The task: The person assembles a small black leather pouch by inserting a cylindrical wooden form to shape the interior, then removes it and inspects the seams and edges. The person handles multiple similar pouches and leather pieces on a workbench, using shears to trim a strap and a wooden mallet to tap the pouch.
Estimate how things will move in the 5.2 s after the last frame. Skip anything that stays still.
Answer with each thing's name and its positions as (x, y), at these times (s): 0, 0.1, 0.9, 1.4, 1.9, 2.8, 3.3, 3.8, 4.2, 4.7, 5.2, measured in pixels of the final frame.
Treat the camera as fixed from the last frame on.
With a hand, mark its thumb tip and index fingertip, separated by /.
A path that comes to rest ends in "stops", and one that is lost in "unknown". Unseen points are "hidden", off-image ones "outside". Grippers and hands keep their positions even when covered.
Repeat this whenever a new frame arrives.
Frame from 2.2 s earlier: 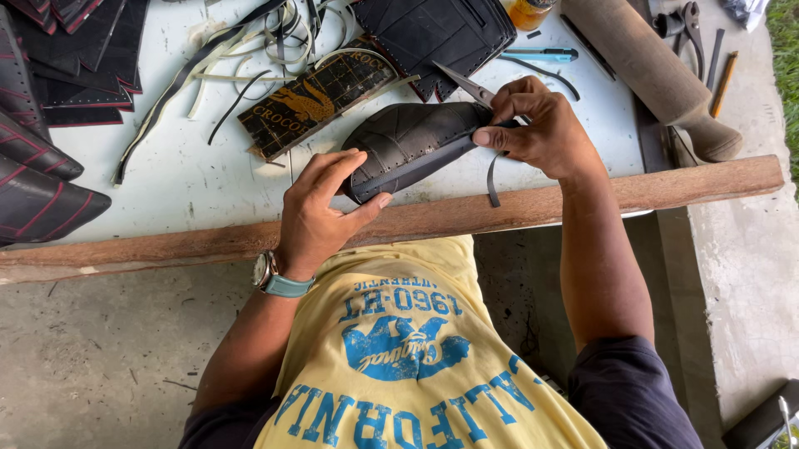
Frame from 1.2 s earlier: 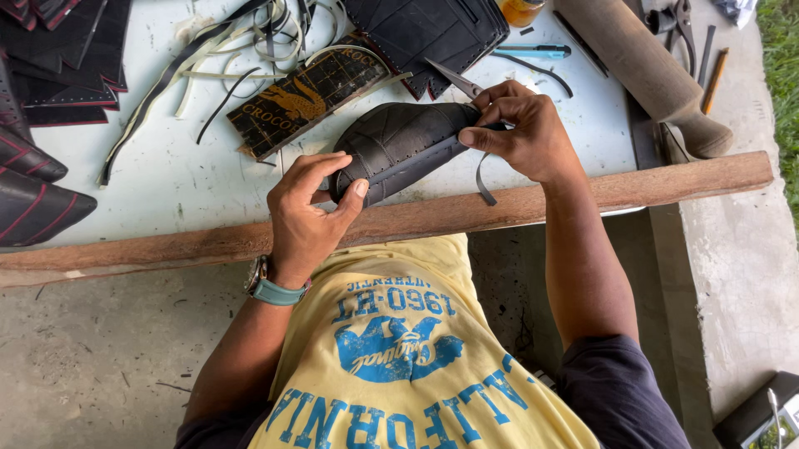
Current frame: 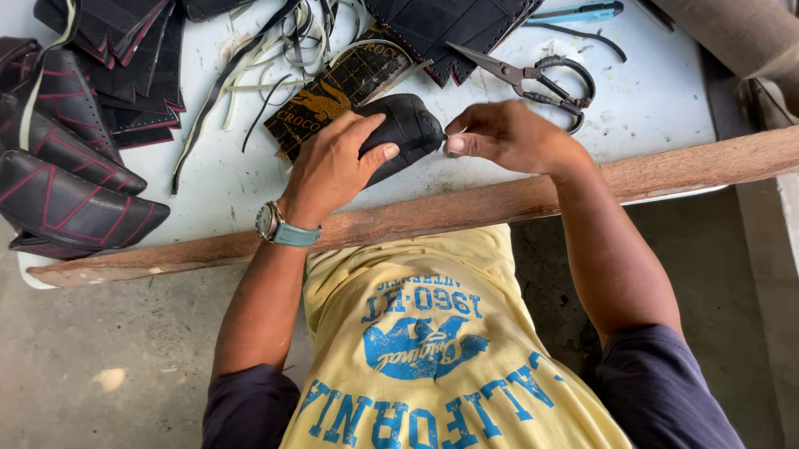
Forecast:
black leather pouch with red lining: (397, 135) (398, 138) (399, 144) (430, 151) (427, 164) (425, 160) (426, 157) (428, 164) (413, 131) (429, 117) (458, 120)
large metal shears: (527, 82) (527, 82) (527, 82) (527, 82) (527, 82) (527, 82) (527, 82) (527, 82) (527, 82) (560, 64) outside
left hand: (395, 147)/(380, 114) (396, 145)/(379, 114) (397, 149)/(381, 119) (415, 160)/(418, 110) (416, 218)/(398, 171) (408, 227)/(390, 179) (407, 226)/(386, 178) (406, 251)/(389, 167) (407, 130)/(377, 112) (418, 94)/(420, 71) (476, 100)/(481, 70)
right hand: (455, 144)/(458, 136) (447, 149)/(448, 147) (470, 122)/(484, 119) (470, 126)/(495, 123) (485, 187)/(484, 178) (490, 144)/(498, 144) (483, 146)/(498, 117) (443, 176)/(446, 68) (519, 77)/(537, 19) (585, 96)/(591, 84) (491, 84)/(537, 51)

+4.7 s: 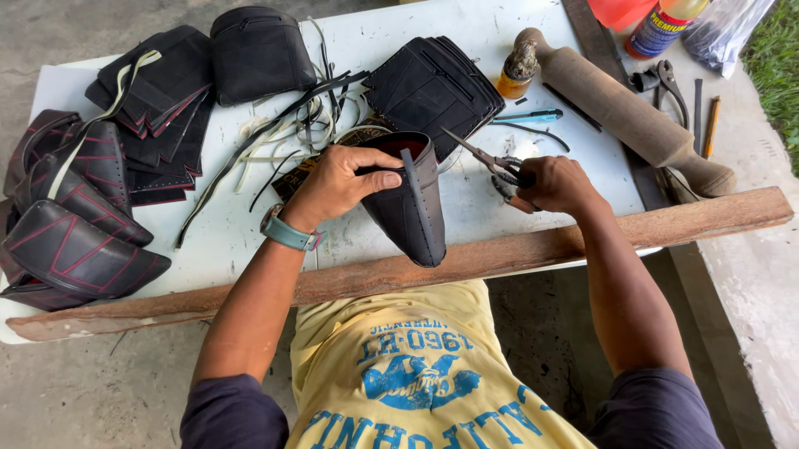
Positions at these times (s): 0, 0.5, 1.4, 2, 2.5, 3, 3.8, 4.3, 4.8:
black leather pouch with red lining: (407, 200) (430, 202) (417, 214) (422, 216) (425, 212) (428, 218) (408, 246) (457, 244) (462, 286)
large metal shears: (499, 168) (511, 122) (518, 198) (514, 197) (510, 192) (528, 181) (526, 153) stops
left hand: (400, 183)/(400, 168) (443, 188)/(444, 168) (426, 194)/(437, 180) (437, 191)/(447, 179) (437, 183)/(445, 173) (436, 183)/(444, 172) (385, 269)/(383, 260) (421, 306)/(391, 217) (418, 309)/(415, 309)
right hand: (521, 192)/(524, 183) (452, 177)/(482, 157) (540, 209)/(548, 191) (530, 199)/(548, 195) (523, 199)/(540, 192) (530, 175)/(534, 175) (515, 227)/(512, 144) (493, 270)/(495, 213) (594, 115)/(633, 58)

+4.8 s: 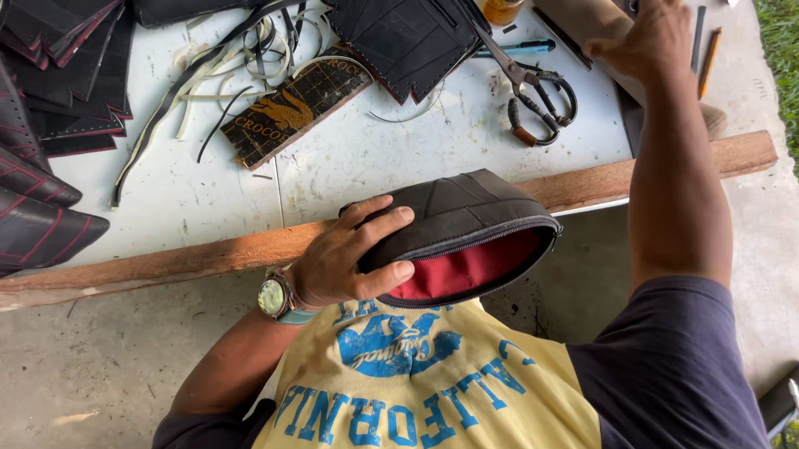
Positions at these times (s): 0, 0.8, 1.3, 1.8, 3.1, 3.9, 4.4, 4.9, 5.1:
black leather pouch with red lining: (456, 237) (438, 229) (425, 228) (445, 222) (450, 221) (419, 229) (448, 192) (459, 226) (455, 225)
wooden rolling pin form: (605, 35) (659, 36) (745, 39) (701, 206) (576, 197) (570, 196) (639, 178) (643, 208) (639, 175)
long wooden plank: (381, 228) (381, 228) (381, 228) (381, 228) (381, 228) (321, 229) (303, 257) stops
left hand: (403, 263)/(404, 265) (402, 271)/(376, 219) (411, 262)/(359, 211) (415, 255)/(383, 212) (427, 255)/(418, 197) (249, 262)/(205, 220) (444, 260)/(408, 145) (432, 243)/(422, 180) (431, 241)/(424, 182)
right hand: (589, 48)/outside (641, 55)/(653, 10) (670, 55)/(706, 17) (656, 147)/(752, 57) (514, 238)/(594, 137) (536, 231)/(626, 146) (533, 231)/(629, 125) (521, 262)/(676, 114) (493, 241)/(608, 112)

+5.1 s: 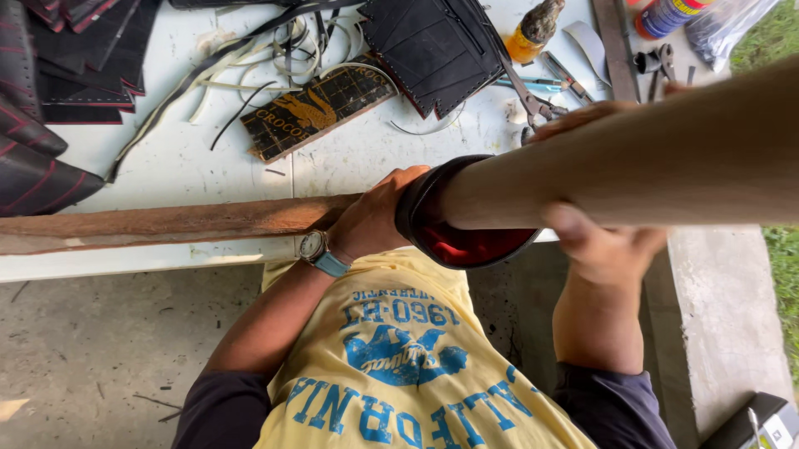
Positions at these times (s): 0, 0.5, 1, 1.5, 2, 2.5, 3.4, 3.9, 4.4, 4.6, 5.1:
black leather pouch with red lining: (462, 215) (466, 198) (507, 223) (507, 220) (468, 206) (464, 204) (465, 189) (458, 188) (455, 183) (466, 168) (420, 135)
wooden rolling pin form: (649, 166) (659, 161) (730, 214) (730, 186) (683, 159) (654, 160) (620, 175) (710, 125) (789, 136) outside outside
left hand: (435, 229)/(441, 170) (435, 210)/(449, 158) (432, 217)/(468, 172) (431, 218)/(463, 171) (424, 220)/(440, 182) (427, 224)/(436, 187) (426, 221)/(426, 184) (430, 226)/(422, 182) (429, 227)/(425, 172) (428, 213)/(413, 163) (397, 185)/(387, 144)
right hand: (527, 211)/(634, 110) (564, 206)/(697, 113) (615, 226)/(761, 150) (630, 211)/(798, 138) (574, 208)/(724, 113) (557, 191)/(730, 100) (530, 202)/(654, 119) (551, 198)/(635, 101) (608, 187)/(665, 126) (757, 86)/outside (616, 9)/outside

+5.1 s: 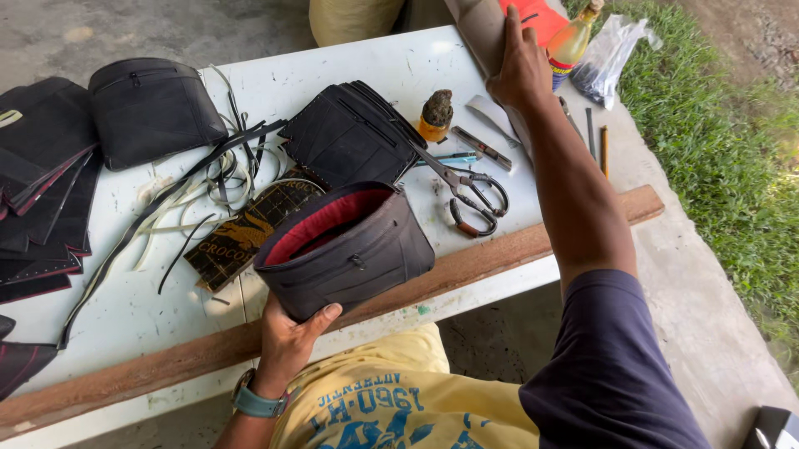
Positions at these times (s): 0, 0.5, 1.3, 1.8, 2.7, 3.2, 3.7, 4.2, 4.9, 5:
black leather pouch with red lining: (346, 249) (331, 228) (277, 327) (302, 331) (325, 339) (282, 352) (262, 342) (271, 340) (252, 340) (240, 339)
wooden rolling pin form: (493, 50) (501, 130) stops
left hand: (335, 303)/(318, 266) (315, 283)/(313, 252) (210, 276)/(229, 258) (293, 323)/(286, 286) (368, 305)/(382, 278) (338, 316)/(348, 291) (319, 290)/(314, 280) (311, 293)/(303, 277) (285, 327)/(283, 301) (298, 323)/(298, 296)
right hand: (492, 84)/(514, 3) (478, 113)/(497, 42) (350, 324)/(319, 268) (380, 206)/(279, 205) (438, 187)/(375, 153) (380, 196)/(301, 206) (380, 181)/(290, 179) (346, 259)/(287, 232) (335, 238)/(273, 198) (309, 249)/(279, 187)

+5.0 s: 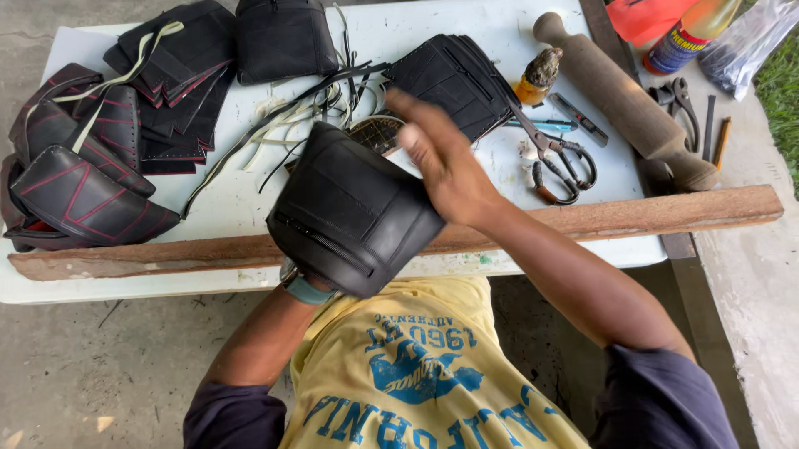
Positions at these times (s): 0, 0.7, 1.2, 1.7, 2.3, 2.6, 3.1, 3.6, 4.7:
black leather pouch with red lining: (352, 212) (396, 228) (418, 210) (417, 197) (404, 188) (368, 192) (396, 186) (415, 222) hidden
left hand: (397, 215)/(403, 190) (429, 210)/(432, 180) (446, 195)/(455, 169) (426, 167)/(453, 156) (438, 181)/(448, 135) (430, 190)/(436, 142) (421, 177)/(427, 123) (434, 204)/(438, 151) unknown
right hand: (428, 129)/(408, 94) (460, 97)/(439, 80) (467, 103)/(463, 82) (430, 107)/(425, 85) (481, 93)/(443, 50) (392, 153)/(418, 69) (470, 213)/(462, 155) (565, 87)/(480, 76) (518, 110)/(453, 89)

